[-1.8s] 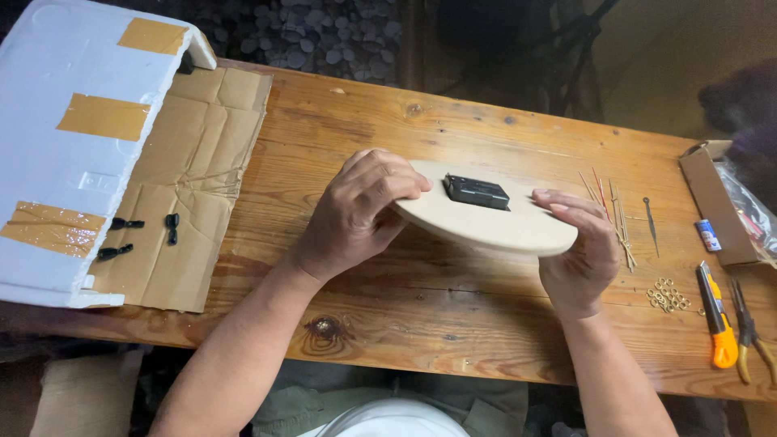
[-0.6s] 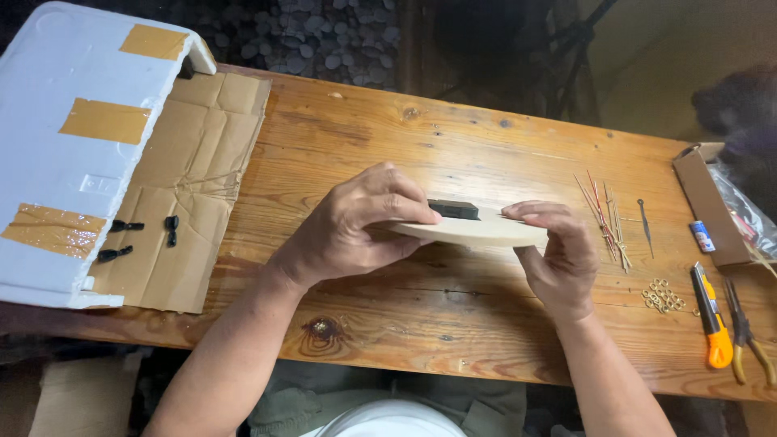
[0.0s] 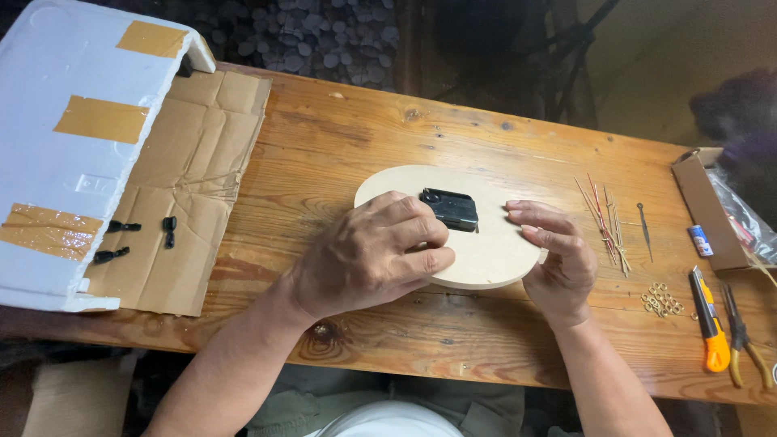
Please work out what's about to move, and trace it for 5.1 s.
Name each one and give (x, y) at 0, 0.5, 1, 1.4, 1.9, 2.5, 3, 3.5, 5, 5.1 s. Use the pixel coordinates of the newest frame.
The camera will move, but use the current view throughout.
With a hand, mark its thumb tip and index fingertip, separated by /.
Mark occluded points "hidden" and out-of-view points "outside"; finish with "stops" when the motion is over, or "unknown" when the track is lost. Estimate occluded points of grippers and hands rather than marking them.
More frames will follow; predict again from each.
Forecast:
round wooden clock disc with black movement: (449, 226) (448, 225) (447, 218) (448, 218) (448, 217) (456, 224) (466, 231) (453, 204) (439, 224) (439, 223)
left hand: (449, 271)/(451, 270) (452, 260)/(452, 269) (455, 260)/(451, 262) (456, 266)/(458, 264) (459, 272)/(466, 266) (459, 274)/(469, 270) (460, 236)/(467, 231) (464, 185)/(460, 144) (441, 183)/(436, 163) (440, 184)/(435, 161)
right hand: (504, 242)/(524, 240) (505, 238)/(522, 237) (503, 235)/(519, 235) (506, 234)/(520, 234) (506, 235)/(521, 232) (501, 234)/(520, 214) (514, 238)/(513, 229) (501, 238)/(513, 236) (488, 238)/(505, 211) (489, 237)/(505, 210)

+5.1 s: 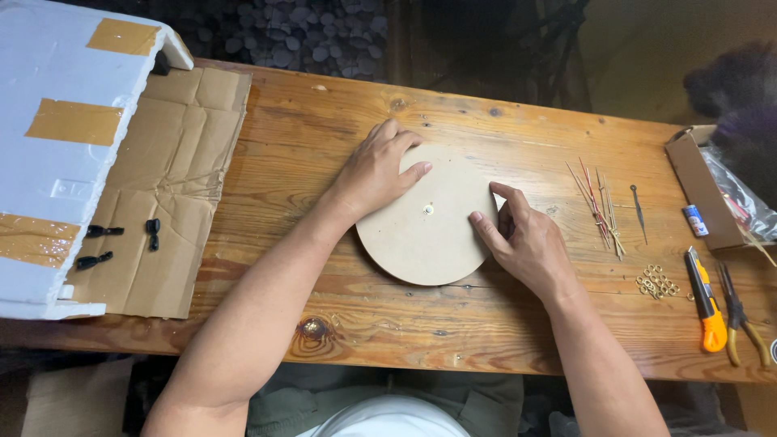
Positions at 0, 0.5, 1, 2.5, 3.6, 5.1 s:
clear bag of short black clock hands: (741, 192) (741, 192) (741, 192) (741, 192) (776, 161) (650, 212)
left hand: (427, 173)/(422, 151) (420, 182)/(420, 153) (408, 190)/(406, 157) (405, 196)/(403, 164) (404, 196)/(405, 163) (649, 207)/(640, 207)
right hand: (479, 226)/(495, 197) (479, 229)/(495, 197) (505, 210)/(510, 219) (740, 211)/outside outside (689, 218)/(689, 214)

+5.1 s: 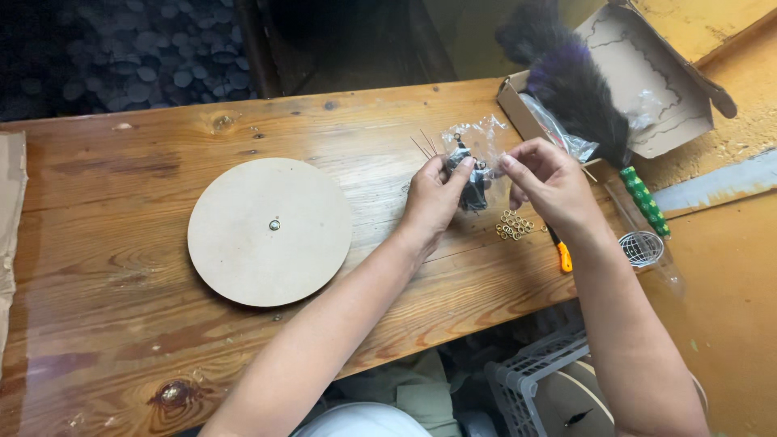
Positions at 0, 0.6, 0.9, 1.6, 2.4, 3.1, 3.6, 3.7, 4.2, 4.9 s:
clear bag of short black clock hands: (472, 170) (470, 179) (471, 178) (471, 178) (474, 176) (469, 170) (467, 135) (464, 134) (467, 154) (470, 161)
left hand: (475, 164)/(474, 166) (472, 171)/(472, 170) (470, 166)/(473, 167) (461, 166)/(468, 168) (467, 164)/(462, 161) (460, 153)/(462, 153) (460, 117)/(470, 119) (454, 116)/(463, 123) (455, 135)/(462, 136) (459, 142)/(467, 145)
right hand: (506, 167)/(506, 163) (503, 174)/(498, 155) (505, 167)/(495, 157) (509, 161)/(493, 163) (516, 148)/(506, 151) (501, 167)/(491, 145) (478, 120)/(487, 125) (482, 116)/(483, 121) (463, 154)/(469, 133) (476, 160)/(482, 157)

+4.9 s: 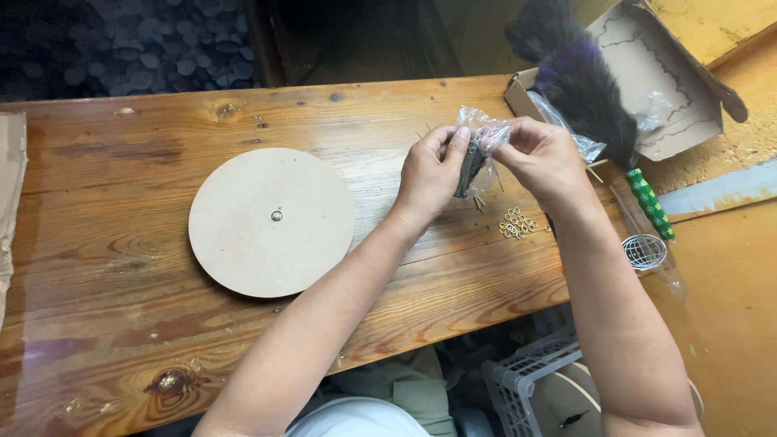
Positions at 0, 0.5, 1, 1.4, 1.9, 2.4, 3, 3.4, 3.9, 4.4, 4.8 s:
clear bag of short black clock hands: (477, 155) (473, 155) (467, 167) (461, 167) (459, 165) (459, 165) (453, 148) (575, 89) (584, 102) (563, 102) (552, 99)
short black clock hands: hidden (489, 142) (496, 139) (522, 126) (510, 139) (502, 151) (502, 145) stops
left hand: (466, 136)/(474, 140) (462, 142)/(465, 145) (459, 155)/(456, 153) (455, 154)/(450, 154) (450, 153)/(450, 152) (449, 153)/(450, 152) (441, 137)/(441, 137) (487, 146)/(494, 146) (539, 154)/(540, 160) (565, 164)/(597, 146) (556, 155)/(569, 141)
right hand: (483, 155)/(490, 152) (494, 132)/(499, 134) (520, 124)/(519, 127) (542, 116)/(542, 117) (513, 133)/(516, 136) (502, 139)/(504, 134) (474, 136)/(476, 140) (599, 96)/(601, 101) (605, 111)/(612, 104) (587, 107)/(565, 120) (595, 136)/(588, 120)

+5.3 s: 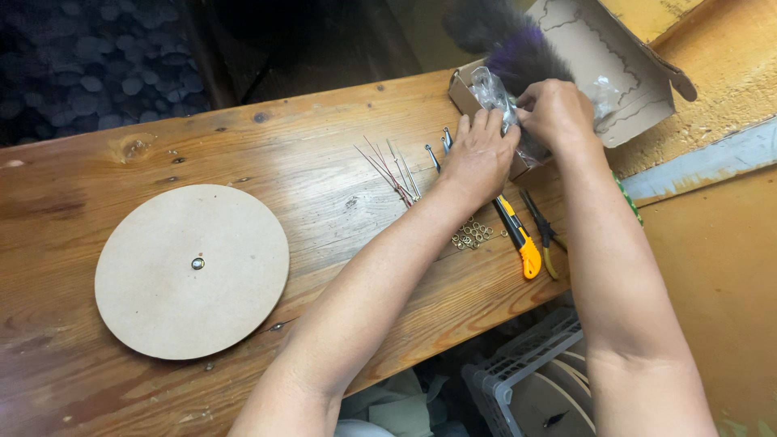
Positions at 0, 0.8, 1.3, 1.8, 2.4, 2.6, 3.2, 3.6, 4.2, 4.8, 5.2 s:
clear bag of long black and gold clock hands: hidden (537, 78) (535, 71) (498, 106) (494, 109) (486, 113) (462, 125) (457, 128) (449, 139) (428, 143) (426, 148)
left hand: (503, 156)/(512, 140) (515, 154)/(531, 128) (505, 99)/(484, 103) (498, 110)/(509, 101) (503, 112)/(511, 94) (491, 120)/(482, 100) (467, 89)/(466, 98) (446, 85)/(460, 102) (452, 95)/(462, 122) (446, 99)/(438, 104) (437, 105)/(434, 114)
right hand: (519, 118)/(519, 112) (574, 81)/(572, 80) (577, 69)/(578, 73) (516, 106)/(518, 113) (499, 115)/(512, 86) (501, 109)/(507, 104) (490, 113)/(483, 102) (488, 124)/(473, 106) (449, 124)/(457, 108) (446, 109)/(450, 104) (446, 109)/(451, 103)

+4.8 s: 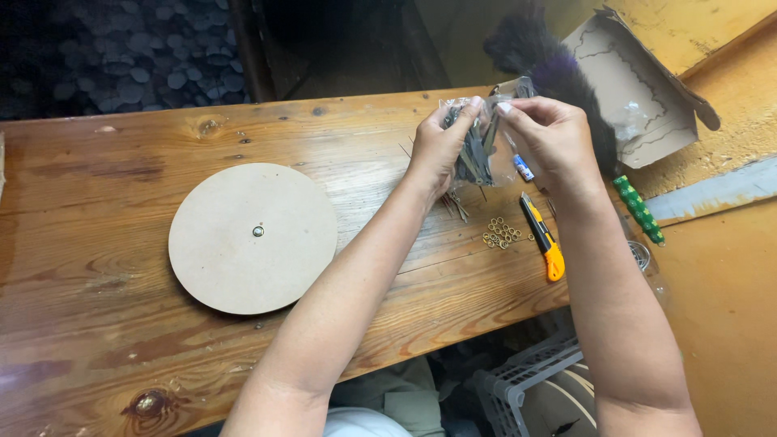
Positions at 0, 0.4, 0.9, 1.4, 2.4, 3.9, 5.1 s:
clear bag of long black and gold clock hands: (475, 144) (472, 149) (464, 153) (438, 125) (428, 119) (423, 121) (416, 118)
long black and gold clock hands: (490, 129) (490, 132) (506, 125) (495, 165) (469, 183) stops
left hand: (498, 105)/(485, 112) (488, 111)/(482, 119) (475, 115)/(473, 131) (434, 89)/(434, 103) (422, 85)/(424, 101) (414, 86)/(418, 102) (406, 82)/(409, 98)
right hand: (494, 115)/(497, 112) (494, 116)/(498, 111) (526, 100)/(526, 101) (498, 134)/(499, 148) (466, 162)/(467, 164) (463, 181)/(474, 184) (484, 161)/(491, 166)

